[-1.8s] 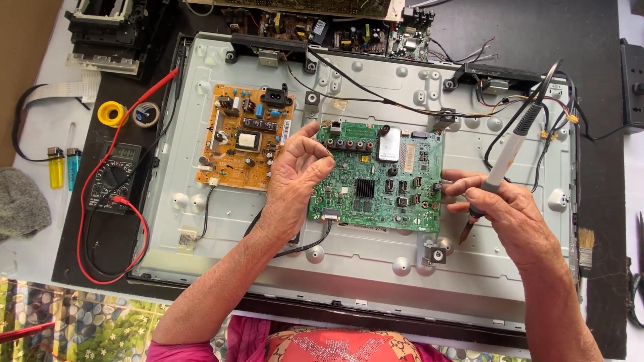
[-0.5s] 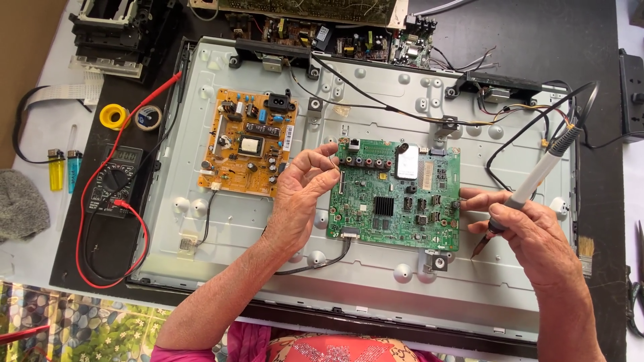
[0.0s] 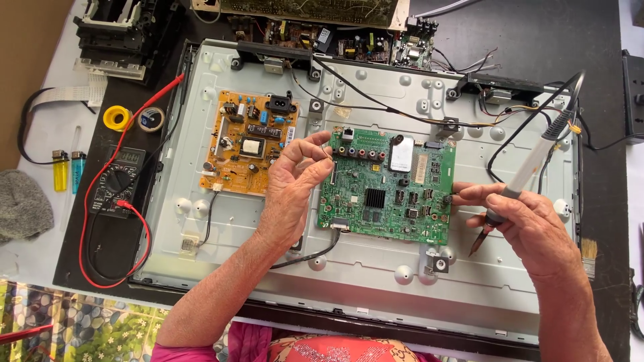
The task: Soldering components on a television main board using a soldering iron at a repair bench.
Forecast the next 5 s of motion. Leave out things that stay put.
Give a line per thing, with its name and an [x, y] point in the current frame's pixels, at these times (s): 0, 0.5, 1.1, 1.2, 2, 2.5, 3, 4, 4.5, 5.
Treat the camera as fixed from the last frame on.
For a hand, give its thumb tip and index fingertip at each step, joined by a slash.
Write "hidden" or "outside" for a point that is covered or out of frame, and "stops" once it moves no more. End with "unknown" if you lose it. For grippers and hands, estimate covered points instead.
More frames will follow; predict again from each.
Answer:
white and grey soldering iron: [518, 183] [513, 176] [570, 215] [560, 200] [489, 195] [465, 206] [445, 217] [440, 226] stops
left hand: [330, 164]/[321, 163] [328, 170]/[321, 168] [327, 195]/[328, 193] [329, 199]/[333, 199] [334, 203]/[336, 202] [341, 199]/[346, 198] [339, 200]/[339, 200] [340, 209]/[341, 212] stops
right hand: [491, 197]/[462, 200] [484, 193]/[461, 193] [559, 210]/[511, 206] [541, 201]/[495, 191] [447, 201]/[436, 184] [413, 213]/[411, 194] [404, 215]/[401, 197] [399, 224]/[397, 209] stops

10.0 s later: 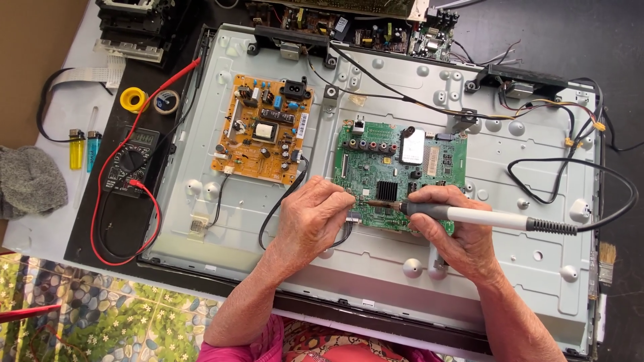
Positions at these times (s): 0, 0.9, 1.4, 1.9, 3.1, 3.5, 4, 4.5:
white and grey soldering iron: [464, 215] [452, 229] stops
right hand: [417, 215]/[414, 200] [405, 225]/[398, 210] stops

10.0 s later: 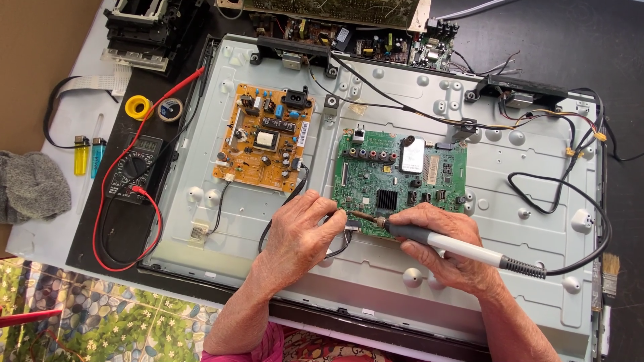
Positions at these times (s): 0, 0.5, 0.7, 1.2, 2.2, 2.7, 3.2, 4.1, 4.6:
left hand: [339, 213]/[340, 221] [339, 214]/[341, 221] [340, 215]/[342, 222] [339, 214]/[343, 221] [325, 202]/[337, 211] [317, 206]/[332, 216] [319, 207]/[334, 217] [319, 209]/[335, 217] [326, 208]/[335, 218]

